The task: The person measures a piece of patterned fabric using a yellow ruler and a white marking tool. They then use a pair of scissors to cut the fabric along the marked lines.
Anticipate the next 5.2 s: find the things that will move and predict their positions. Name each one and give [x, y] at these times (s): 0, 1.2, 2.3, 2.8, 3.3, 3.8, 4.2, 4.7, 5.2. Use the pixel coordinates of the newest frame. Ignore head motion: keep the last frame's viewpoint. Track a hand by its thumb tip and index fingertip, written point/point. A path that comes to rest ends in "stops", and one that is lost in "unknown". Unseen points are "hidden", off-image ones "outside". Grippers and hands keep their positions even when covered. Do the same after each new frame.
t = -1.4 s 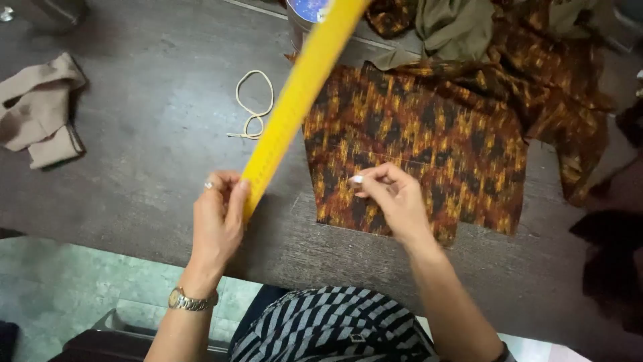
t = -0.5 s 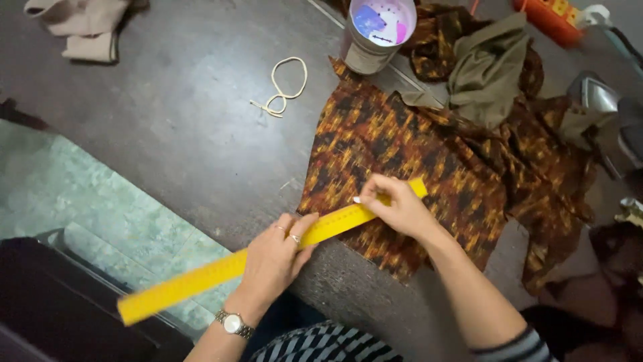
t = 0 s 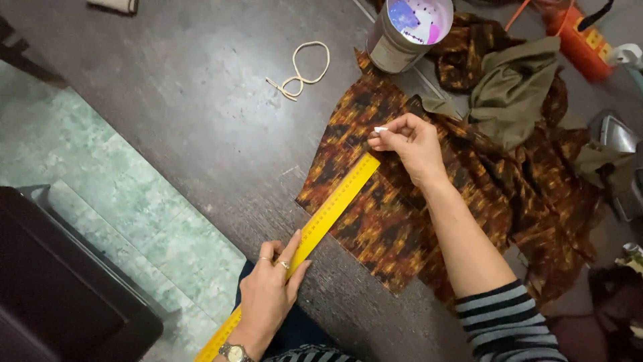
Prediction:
yellow ruler: [286, 264] [279, 268] [255, 266] [256, 258] [255, 258] [259, 258] [258, 259] [256, 261] [263, 257]
small white tailor's chalk: [380, 131] [367, 143] [376, 138] [382, 134] [361, 152] [357, 152] [356, 152] [328, 158] hidden
left hand: [306, 264]/[296, 229] [305, 253]/[296, 222] [291, 242]/[283, 215] [291, 242]/[283, 212] [291, 242]/[284, 213] [290, 240]/[283, 214] [296, 243]/[289, 219] [345, 208]/[339, 190] [352, 212]/[345, 208]
right hand: [378, 133]/[384, 133] [365, 147]/[368, 144] [373, 143]/[373, 128] [381, 136]/[381, 120] [363, 154]/[359, 148] [361, 153]/[357, 149] [359, 153]/[356, 152] [327, 156]/[327, 154] [298, 194]/[299, 193]

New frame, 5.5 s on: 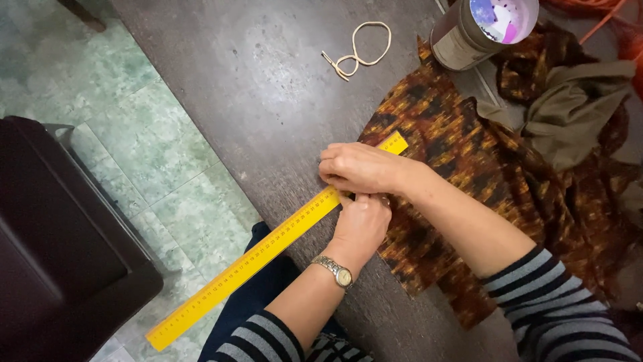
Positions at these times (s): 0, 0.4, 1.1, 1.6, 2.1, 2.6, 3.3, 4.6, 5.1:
yellow ruler: [281, 237] [281, 237] [280, 239] [280, 238] [290, 233] [298, 235] [295, 122] [352, 4] [352, 4]
small white tailor's chalk: hidden hidden hidden hidden hidden [392, 149] [464, 163] [506, 49] [488, 120]
canister with lilac perforated top: [484, 28] [484, 28] [484, 28] [484, 28] [484, 28] [484, 28] [484, 28] [497, 8] [471, 82]
razor blade: [491, 34] [491, 34] [491, 34] [491, 34] [491, 34] [491, 34] [491, 34] [487, 25] [463, 100]
left hand: [378, 210]/[375, 205] [378, 206]/[374, 197] [377, 204]/[373, 183] [378, 204]/[374, 184] [377, 202]/[375, 180] [353, 205]/[364, 184] [232, 193]/[224, 155] [482, 41]/outside [444, 114]/[516, 39]
right hand: [332, 184]/[334, 182] [345, 172]/[348, 170] [375, 145]/[377, 147] [367, 151]/[364, 151] [409, 127]/[390, 124] [391, 151]/[391, 149] [467, 160]/[465, 160] [515, 40]/[513, 40] [493, 120]/[492, 115]

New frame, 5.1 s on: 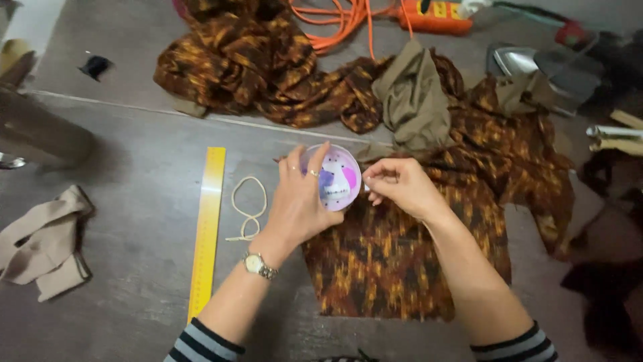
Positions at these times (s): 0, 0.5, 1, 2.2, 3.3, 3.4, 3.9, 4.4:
small white tailor's chalk: [366, 184] [365, 189] [365, 194] [329, 206] [329, 191] stops
canister with lilac perforated top: [330, 181] [335, 198] [343, 203] stops
razor blade: [338, 191] [342, 205] [348, 212] [343, 196] [336, 185] stops
left hand: [336, 215]/[325, 142] [353, 228]/[319, 160] [362, 246]/[338, 172] [325, 206]/[331, 198] [326, 193]/[323, 187] stops
right hand: [368, 184]/[364, 177] [365, 210]/[360, 196] [367, 195]/[364, 186] [349, 209]/[343, 198] [340, 192]/[341, 185] stops

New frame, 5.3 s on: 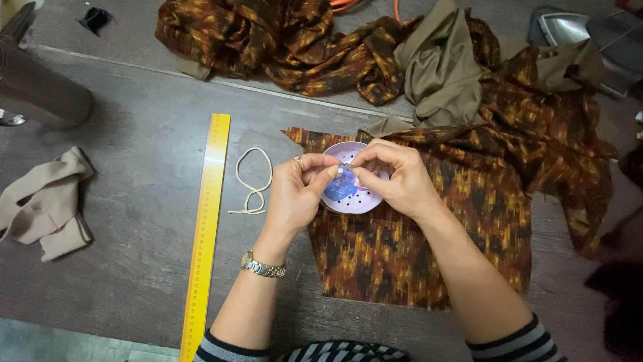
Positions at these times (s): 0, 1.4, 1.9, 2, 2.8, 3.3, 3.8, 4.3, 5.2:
razor blade: [347, 166] [348, 165] [346, 171] [345, 174] [359, 157] [354, 161] [347, 165] stops
right hand: [354, 170]/[353, 166] [356, 170]/[355, 166] [354, 174]/[353, 170] [353, 175]/[352, 172] [366, 164]/[366, 155] [361, 169]/[362, 160] [356, 171]/[356, 162] [355, 170]/[356, 165] [354, 173]/[353, 170]

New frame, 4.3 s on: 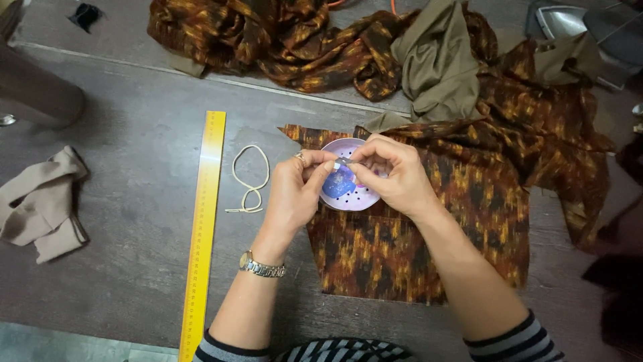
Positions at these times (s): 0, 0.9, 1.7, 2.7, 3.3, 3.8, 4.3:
small white tailor's chalk: [337, 165] [334, 165] [337, 163] [442, 167] [469, 213] [489, 216] [459, 212]
canister with lilac perforated top: [349, 176] [349, 176] [349, 176] [324, 104] [274, 68] [271, 75] [271, 75]
razor blade: [344, 161] [342, 165] [351, 172] hidden [279, 70] [270, 67] [270, 67]
left hand: [331, 163]/[336, 160] [332, 164]/[337, 159] [332, 162]/[337, 155] [340, 140]/[327, 57] [298, 112]/[302, 46] [344, 215]/[341, 177] [392, 246]/[396, 205]
right hand: [352, 165]/[352, 160] [350, 168]/[349, 166] [355, 179]/[352, 165] [448, 166]/[450, 153] [475, 213]/[471, 212] [496, 218]/[492, 214] [465, 213]/[462, 208]

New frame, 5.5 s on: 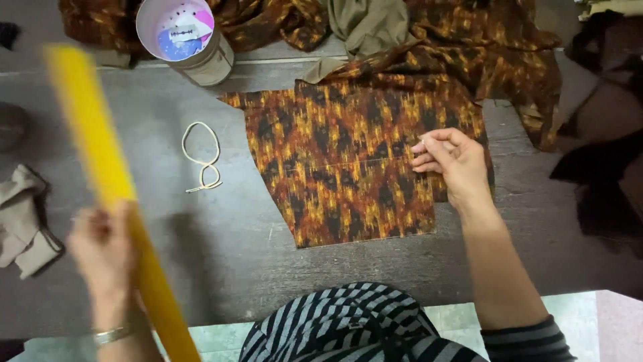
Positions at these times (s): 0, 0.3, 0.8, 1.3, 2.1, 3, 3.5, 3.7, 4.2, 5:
yellow ruler: [126, 221] [151, 178] [255, 188] [234, 163] [229, 161] [232, 164] [231, 163] [232, 163] [232, 163] [246, 163]
small white tailor's chalk: [422, 140] [392, 158] [342, 188] [439, 149] [425, 157] stops
left hand: [123, 203]/[118, 221] [101, 150]/[88, 156] [267, 196]/[251, 185] [253, 166]/[245, 164] [255, 164]/[247, 165] [254, 164]/[246, 165] [254, 164]/[247, 167] [254, 164]/[246, 166] [254, 164]/[246, 167] [272, 171]/[260, 169]
right hand: [423, 140]/[421, 139] [312, 206]/[301, 210] [348, 194]/[343, 193] [441, 147]/[442, 139] [427, 160]/[427, 147] [425, 160]/[424, 150] stops

